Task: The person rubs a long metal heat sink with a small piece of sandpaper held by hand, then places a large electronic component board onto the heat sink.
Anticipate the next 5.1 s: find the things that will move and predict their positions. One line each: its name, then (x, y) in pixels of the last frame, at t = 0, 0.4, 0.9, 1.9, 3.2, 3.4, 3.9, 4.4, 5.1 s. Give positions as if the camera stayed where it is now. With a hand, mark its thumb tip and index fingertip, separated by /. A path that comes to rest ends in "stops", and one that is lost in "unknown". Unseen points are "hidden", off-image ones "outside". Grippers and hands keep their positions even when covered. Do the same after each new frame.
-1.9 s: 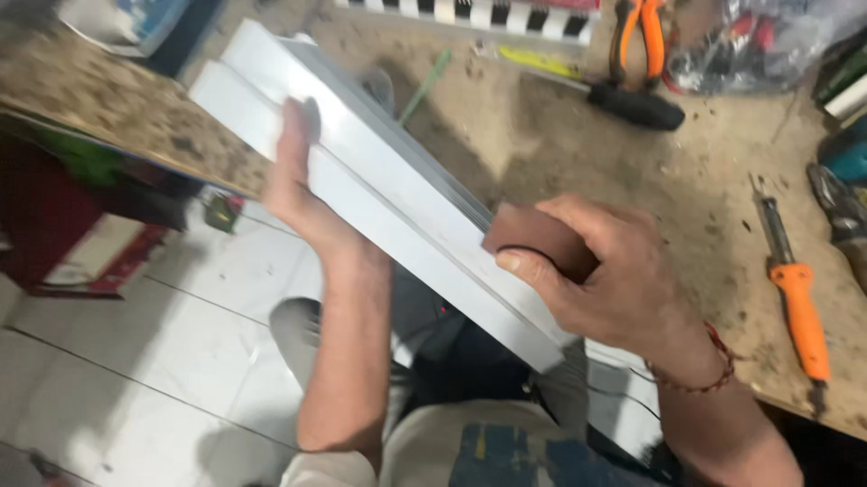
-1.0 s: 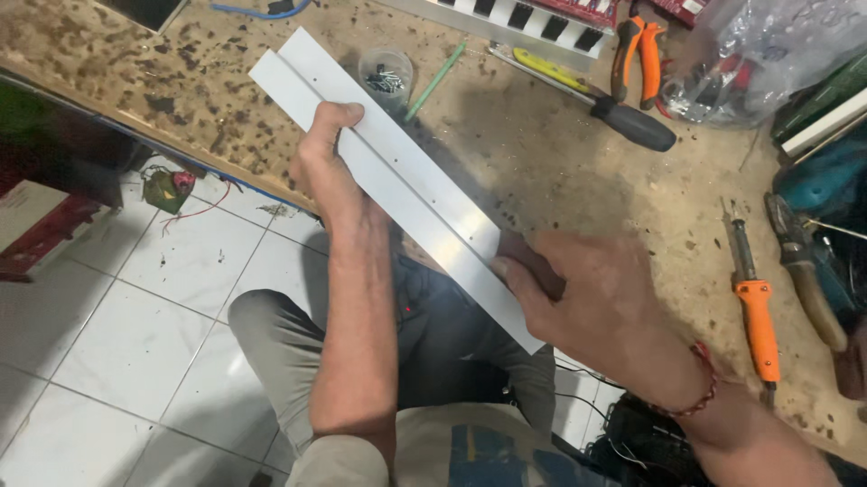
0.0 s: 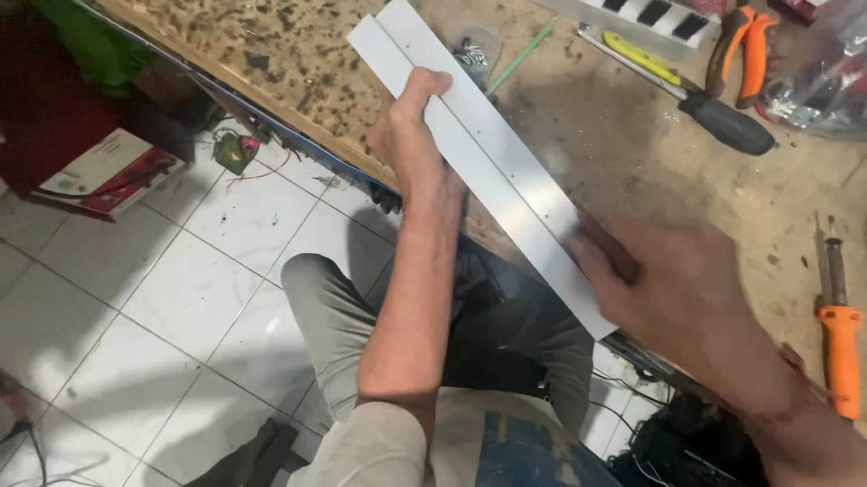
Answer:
long silver finned heat sink: (494, 165) (486, 166) (483, 166) (478, 170) (476, 179) (476, 176) stops
folded brown sandpaper: (606, 246) (605, 259) (640, 293) (592, 256) (629, 305) (570, 238) (638, 296) (651, 317) (652, 322)
right hand: (581, 248)/(620, 271) (582, 251)/(630, 289) (604, 275)/(658, 316) (574, 254)/(610, 284) (600, 282)/(639, 318) (557, 238)/(594, 273) (609, 290)/(649, 322) (616, 299)/(669, 343) (623, 304)/(674, 346)

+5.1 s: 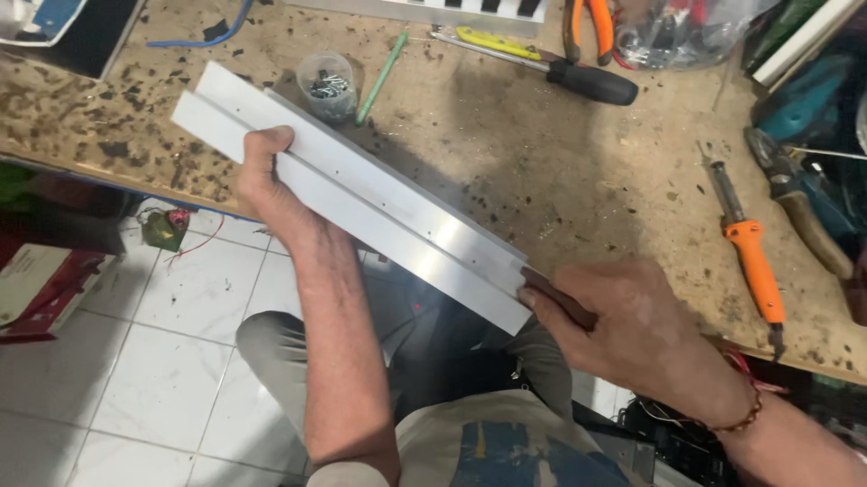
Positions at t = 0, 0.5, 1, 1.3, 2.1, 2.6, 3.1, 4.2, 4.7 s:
folded brown sandpaper: (558, 298) (518, 268) (540, 291) (547, 280) (510, 259) (559, 288) (542, 282) (414, 209) (437, 219)
left hand: (284, 134)/(277, 127) (286, 133)/(278, 137) (286, 135)/(279, 126) (285, 135)/(282, 129) (287, 134)/(280, 139) (284, 143)/(280, 139) (283, 138)/(278, 138) (284, 143)/(280, 161) (286, 146)/(281, 155)
right hand: (528, 288)/(583, 315) (499, 267)/(549, 290) (517, 286)/(574, 310) (517, 288)/(585, 307) (502, 263)/(550, 284) (524, 287)/(574, 306) (510, 278)/(568, 302) (411, 215)/(452, 235) (423, 224)/(471, 241)

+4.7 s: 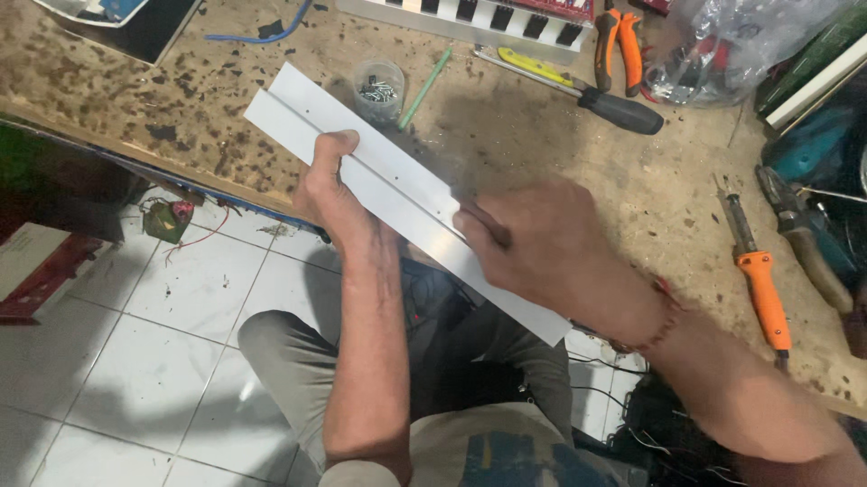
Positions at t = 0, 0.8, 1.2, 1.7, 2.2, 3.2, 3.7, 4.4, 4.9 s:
long silver finned heat sink: (412, 204) (414, 207) (414, 206) (417, 207) (418, 202) (508, 243) (507, 244) stops
folded brown sandpaper: (485, 223) (473, 211) (466, 214) (506, 243) (531, 251) (600, 268) (563, 259) (578, 281) (549, 256)
left hand: (350, 141)/(342, 150) (351, 141)/(343, 145) (352, 139)/(346, 152) (351, 139)/(343, 148) (352, 136)/(345, 132) (422, 157)/(400, 138) (426, 166)/(404, 136) (423, 176)/(400, 138) (422, 178)/(406, 141)
right hand: (471, 227)/(516, 247) (469, 218)/(518, 247) (463, 219)/(499, 245) (492, 236)/(537, 266) (513, 248)/(555, 279) (567, 268)/(628, 293) (538, 254)/(579, 284) (545, 264)/(586, 295) (519, 238)/(555, 272)

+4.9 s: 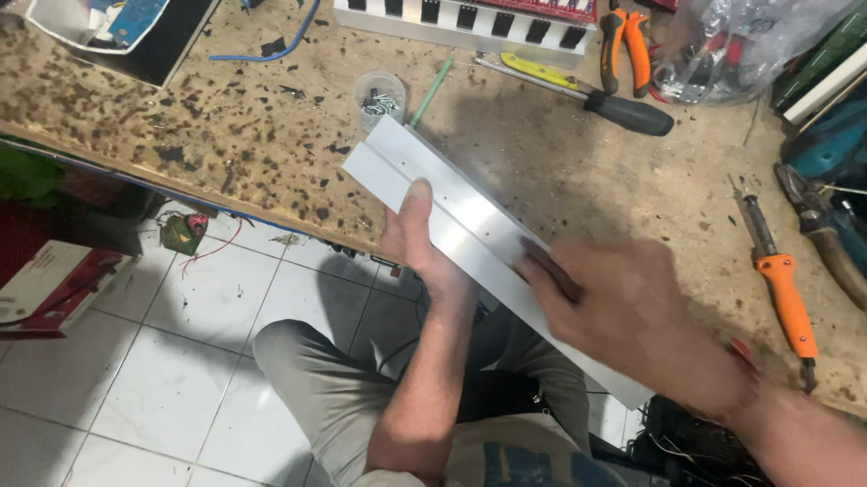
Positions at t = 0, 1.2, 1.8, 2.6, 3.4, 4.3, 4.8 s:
folded brown sandpaper: (550, 269) (501, 224) (498, 226) (400, 121) (452, 159) (488, 197) (514, 224)
left hand: (418, 193)/(403, 156) (413, 191)/(409, 155) (405, 189)/(411, 158) (417, 178)/(418, 157) (419, 183)/(431, 173) (424, 178)/(417, 154) (419, 177)/(416, 165)
right hand: (519, 252)/(557, 286) (486, 230)/(525, 256) (483, 226)/(515, 242) (398, 134)/(433, 163) (419, 166)/(463, 179) (456, 188)/(490, 217) (491, 217)/(528, 243)

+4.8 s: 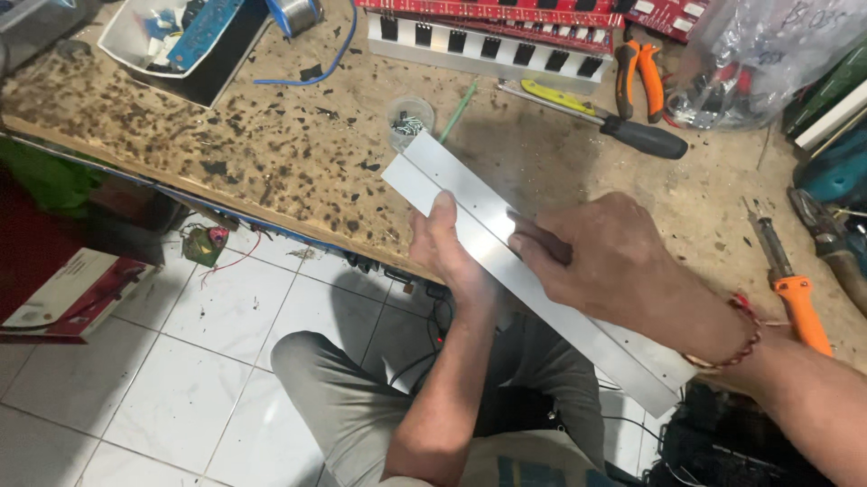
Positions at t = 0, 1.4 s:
folded brown sandpaper: (540, 237) (682, 344)
right hand: (518, 230)/(553, 256) (646, 355)/(705, 368)

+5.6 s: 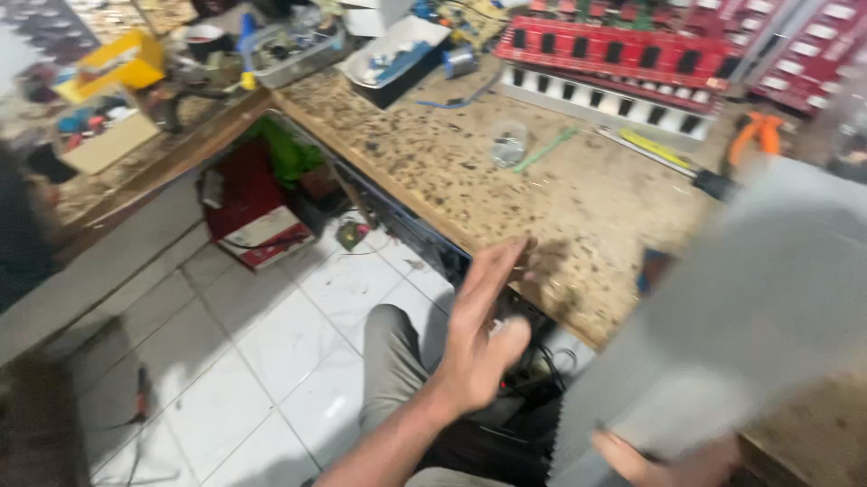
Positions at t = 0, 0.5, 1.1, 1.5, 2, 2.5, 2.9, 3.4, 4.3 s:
long silver finned heat sink: hidden (493, 313) (447, 306) (445, 310) (441, 295) (453, 306) (403, 292) (386, 278) (370, 277)
folded brown sandpaper: (653, 271) (653, 271) (634, 272) (651, 272) (677, 275) (714, 269) (704, 274) (708, 280) (685, 291)
left hand: (501, 326)/(507, 285) (469, 279)/(501, 276) (404, 280)/(439, 263) (415, 293)/(446, 284) (431, 298)/(443, 286) (413, 292)/(450, 275) (353, 277)/(368, 250) (356, 281)/(367, 250) (322, 278)/(330, 242)

